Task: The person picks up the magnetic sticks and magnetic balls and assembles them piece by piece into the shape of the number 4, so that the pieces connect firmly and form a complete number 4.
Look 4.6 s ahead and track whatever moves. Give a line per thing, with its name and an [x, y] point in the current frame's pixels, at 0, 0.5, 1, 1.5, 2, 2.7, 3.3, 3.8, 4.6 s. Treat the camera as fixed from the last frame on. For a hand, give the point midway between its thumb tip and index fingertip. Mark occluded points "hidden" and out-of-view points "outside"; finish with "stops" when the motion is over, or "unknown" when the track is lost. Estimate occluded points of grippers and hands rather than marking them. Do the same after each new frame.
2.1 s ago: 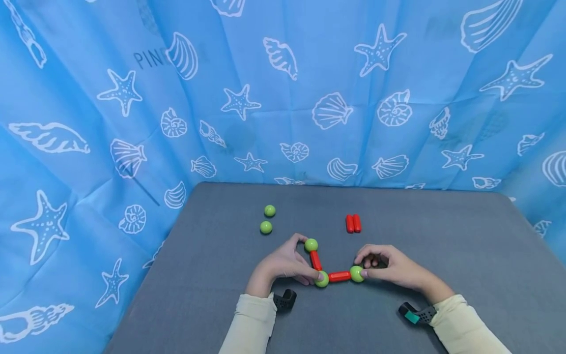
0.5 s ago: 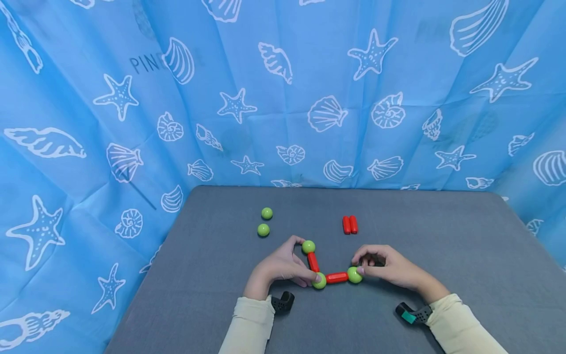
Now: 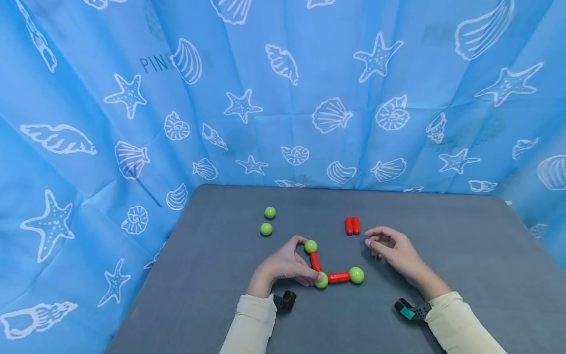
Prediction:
red magnetic stick: [356, 225] [355, 226] [355, 226] [354, 229] [356, 227] [358, 228] [358, 230] [358, 230] [357, 243]
right hand: [371, 239] [361, 221] [360, 221] [360, 224] [362, 223] [364, 223] [365, 224] [364, 225] [362, 236]

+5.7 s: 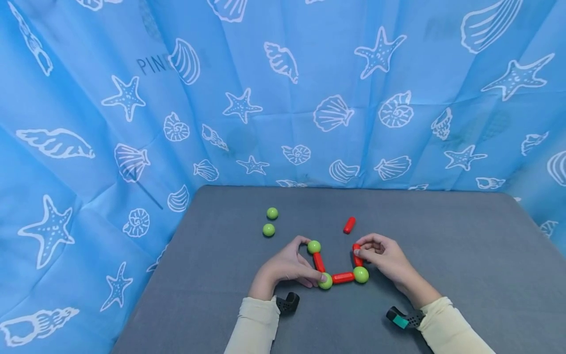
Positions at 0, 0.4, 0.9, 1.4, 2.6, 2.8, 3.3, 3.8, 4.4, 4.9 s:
left hand: [324, 259] [325, 260] [324, 260] [325, 260] [325, 260] [325, 260] [325, 260] [325, 260] [323, 255] [296, 227]

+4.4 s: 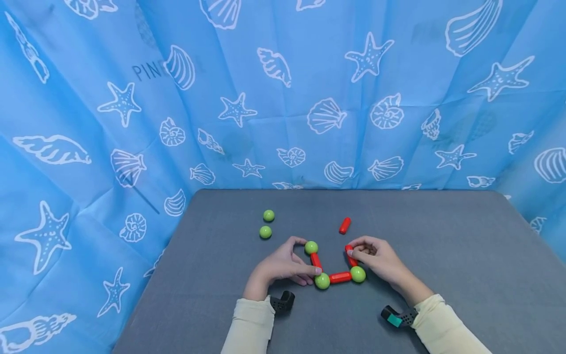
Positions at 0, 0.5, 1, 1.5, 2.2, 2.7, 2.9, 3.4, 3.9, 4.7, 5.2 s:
green magnetic ball: [265, 232] [265, 232] [265, 232] [265, 231] [266, 233] [267, 233] [267, 233] [268, 233] [271, 233] [281, 232] [300, 233]
left hand: [319, 255] [292, 228] [281, 227] [272, 226] [275, 230] [274, 231] [275, 230] [277, 231] [279, 230] [290, 229] [308, 232]

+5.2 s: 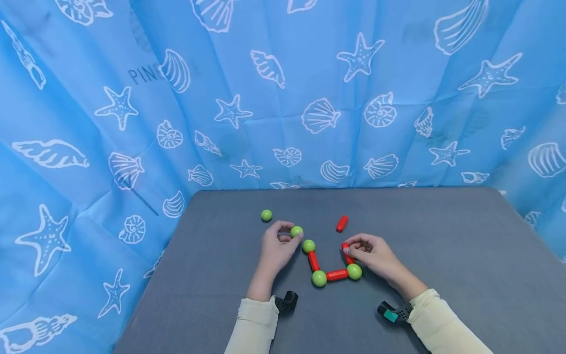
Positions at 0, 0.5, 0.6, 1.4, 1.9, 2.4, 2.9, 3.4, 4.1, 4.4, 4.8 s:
green magnetic ball: [296, 232] [317, 233] [321, 232] [339, 237] stops
left hand: [305, 231] [328, 232] [332, 231] [348, 234] [345, 233] [332, 225] [314, 239] [315, 246] stops

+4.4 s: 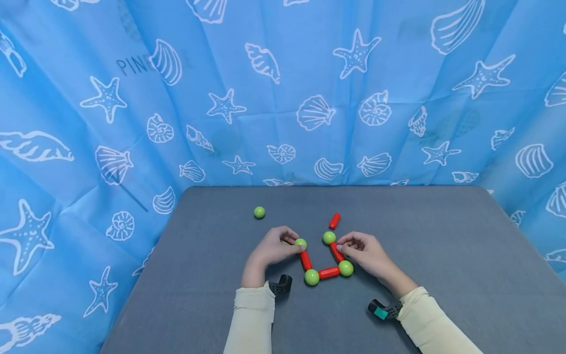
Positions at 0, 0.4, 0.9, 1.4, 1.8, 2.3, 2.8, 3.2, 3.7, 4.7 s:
red magnetic stick: [334, 221] [334, 221] [334, 221] [334, 221] [334, 221] [333, 222] [338, 225] [342, 228] [350, 244] [355, 261]
right hand: [344, 246] [343, 246] [345, 243] [346, 227] [342, 220] [338, 224] [342, 227] [346, 231] [355, 245] [359, 258]

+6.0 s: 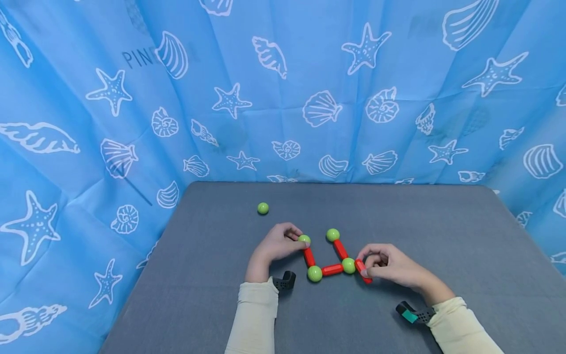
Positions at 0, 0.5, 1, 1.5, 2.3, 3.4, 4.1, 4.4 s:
red magnetic stick: [363, 271] [364, 274] [365, 277] [364, 277] [363, 279] stops

